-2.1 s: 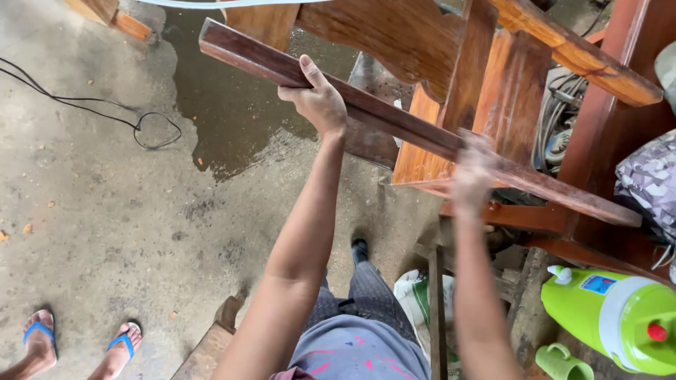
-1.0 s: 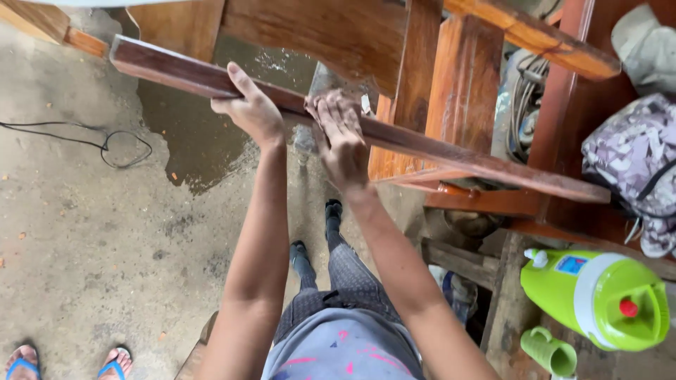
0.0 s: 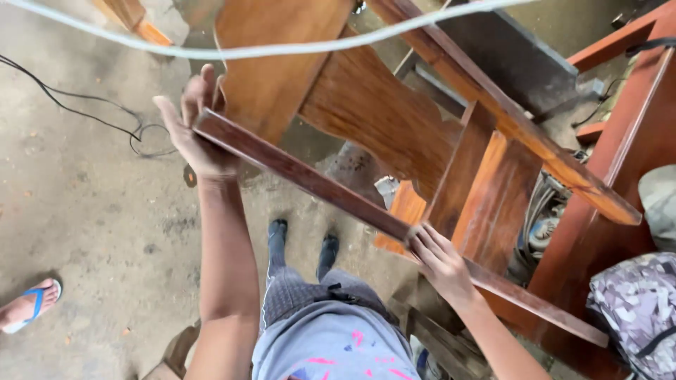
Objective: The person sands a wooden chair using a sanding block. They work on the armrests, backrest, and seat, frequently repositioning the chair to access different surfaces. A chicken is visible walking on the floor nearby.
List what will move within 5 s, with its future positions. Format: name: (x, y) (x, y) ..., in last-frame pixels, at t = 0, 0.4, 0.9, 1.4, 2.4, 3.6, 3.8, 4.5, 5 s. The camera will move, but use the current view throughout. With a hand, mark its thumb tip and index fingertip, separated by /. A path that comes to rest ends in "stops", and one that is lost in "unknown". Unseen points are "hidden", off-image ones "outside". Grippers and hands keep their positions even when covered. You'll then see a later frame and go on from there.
wooden chair with carved backrest: (412, 148) (389, 128) (381, 125) (353, 117) (348, 119) (366, 122) (357, 123) (361, 136) (368, 127)
folded piece of sandpaper: (415, 234) (267, 141) (277, 162) (273, 161) (288, 171) (252, 157) (181, 118) (224, 137) (253, 124)
left hand: (158, 92)/(199, 79) (200, 95)/(218, 107) (195, 95)/(222, 60) (190, 90)/(217, 59) (162, 87)/(228, 60) (154, 88)/(225, 62) (151, 101)/(210, 67) (187, 116)/(202, 79) (192, 115)/(209, 86)
right hand: (414, 258)/(412, 241) (260, 178)/(253, 163) (278, 186)/(277, 179) (274, 192)/(271, 179) (289, 193)/(283, 187) (248, 173)/(241, 161) (198, 142)/(173, 130) (251, 145)/(235, 153) (246, 132)/(241, 125)

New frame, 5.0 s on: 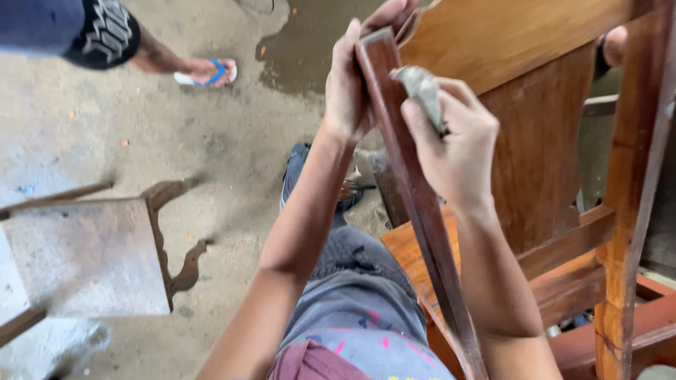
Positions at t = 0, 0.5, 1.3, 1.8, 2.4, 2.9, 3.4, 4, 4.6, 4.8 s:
wooden chair with carved backrest: (533, 190) (540, 195) (544, 186) (552, 195) (552, 202) (547, 194) (548, 196) (555, 211) (574, 191) (575, 187)
folded piece of sandpaper: (423, 93) (418, 100) (407, 110) (383, 15) hidden hidden hidden (457, 184) (478, 125) (493, 199)
left hand: (356, 24)/(401, 5) (363, 33)/(411, 11) (364, 29)/outside (362, 25)/outside (364, 24)/outside (360, 26)/outside (359, 26)/(403, 0) (365, 26)/outside (390, 28)/(396, 19) (395, 43)/(395, 24)
right hand: (409, 98)/(405, 83) (416, 115)/(418, 87) (418, 139)/(415, 99) (382, 64)/(377, 22) (397, 80)/(391, 38) (398, 80)/(391, 40) (390, 77)/(383, 37) (452, 202)/(447, 171) (471, 158)/(480, 134) (488, 217)/(490, 191)

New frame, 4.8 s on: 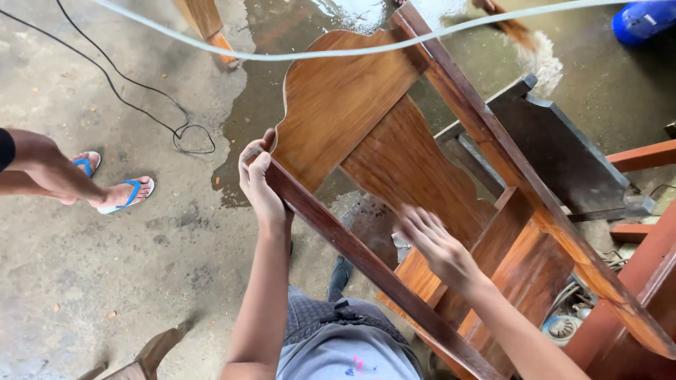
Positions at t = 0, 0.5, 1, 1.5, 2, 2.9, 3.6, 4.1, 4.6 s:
wooden chair with carved backrest: (438, 190) (442, 189) (448, 206) (449, 204) (440, 204) (442, 193) (440, 199) (449, 196) (453, 183)
folded piece of sandpaper: (407, 222) (380, 199) (353, 176) (360, 198) (349, 183) (401, 223) (339, 178) (369, 172) (432, 201)
left hand: (266, 154)/(262, 142) (280, 152)/(249, 146) (257, 143)/(245, 153) (258, 141)/(249, 155) (255, 137)/(246, 151) (254, 136)/(249, 150) (254, 138)/(250, 152) (253, 137)/(253, 149) (254, 135)/(256, 146)
right hand: (412, 237)/(401, 217) (380, 214)/(375, 195) (361, 199)/(358, 180) (374, 220)/(368, 210) (364, 201)/(359, 191) (405, 238)/(399, 227) (357, 194)/(353, 189) (379, 186)/(373, 172) (425, 219)/(427, 203)

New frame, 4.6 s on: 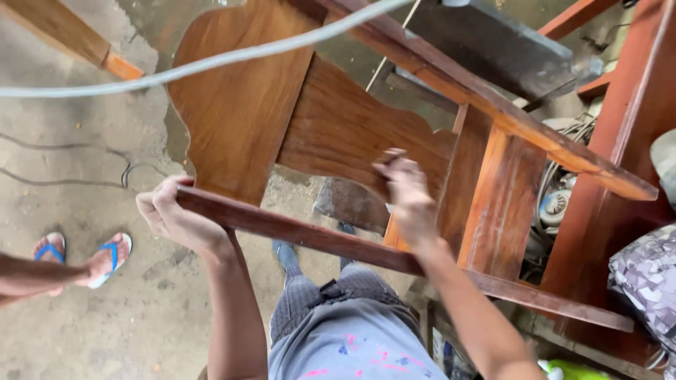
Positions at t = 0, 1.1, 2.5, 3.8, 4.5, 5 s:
wooden chair with carved backrest: (396, 142) (380, 148) (401, 159) (397, 155) (402, 153) (398, 163)
folded piece of sandpaper: (389, 161) (427, 140) (326, 145) (465, 111) (472, 140) (486, 129)
left hand: (171, 182)/(179, 193) (171, 183)/(173, 199) (189, 167)/(200, 192) (165, 194)/(189, 190) (260, 215)/(276, 200) (260, 218)/(272, 213)
right hand: (390, 181)/(385, 165) (417, 159)/(417, 144) (338, 177)/(329, 152) (463, 134)/(461, 115) (469, 169)/(462, 148) (483, 151)/(479, 133)

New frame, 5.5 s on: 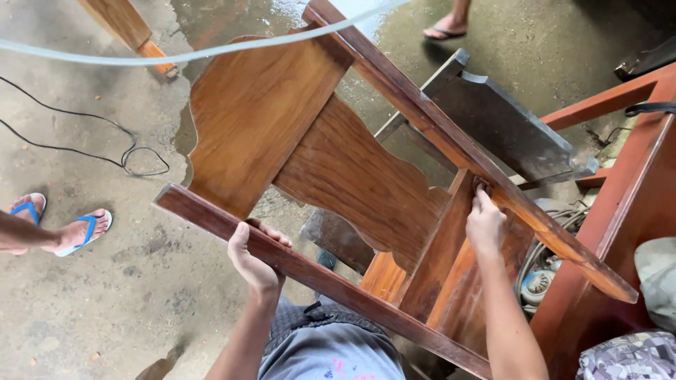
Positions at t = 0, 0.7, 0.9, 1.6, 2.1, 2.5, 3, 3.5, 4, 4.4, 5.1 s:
folded piece of sandpaper: (481, 186) (484, 187) (448, 268) (436, 269) (444, 251) (472, 205) (483, 192) (482, 187) (466, 205) (453, 229) (433, 265)
left hand: (241, 228)/(256, 226) (238, 228)/(255, 224) (237, 231)/(254, 228) (243, 229)/(260, 225) (243, 230)/(259, 227) (239, 228)/(253, 224) (239, 227)/(254, 224) (236, 226)/(253, 224) (247, 225)/(264, 226) (253, 222)/(265, 222) (247, 235)/(270, 242)
right hand: (477, 205)/(476, 189) (479, 209)/(478, 194) (450, 284)/(446, 264) (438, 287)/(438, 266) (444, 270)/(446, 248) (467, 223)/(470, 209) (476, 208)/(477, 197) (475, 205)/(477, 190) (462, 228)/(458, 206) unknown

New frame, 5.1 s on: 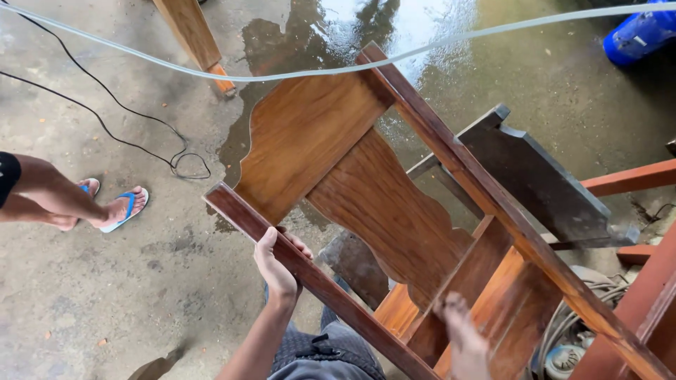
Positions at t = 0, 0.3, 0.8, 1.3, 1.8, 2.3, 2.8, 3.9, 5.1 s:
folded piece of sandpaper: (446, 304) (495, 234) (497, 227) (485, 249) (456, 278) (439, 290) (430, 320) (465, 272) (440, 317)
left hand: (274, 232)/(292, 242) (275, 228)/(288, 233) (276, 230)/(294, 240) (275, 228)/(289, 232) (272, 227)/(283, 227) (267, 229)/(281, 229) (272, 231)/(286, 232) (271, 228)/(282, 228) (277, 226)/(291, 226)
right hand: (452, 317)/(449, 303) (487, 261)/(487, 242) (494, 250)/(494, 233) (484, 283)/(481, 255) (459, 293)/(455, 274) (446, 308)/(439, 289) (437, 340)/(432, 312) (465, 296)/(462, 275) (441, 333)/(443, 311)

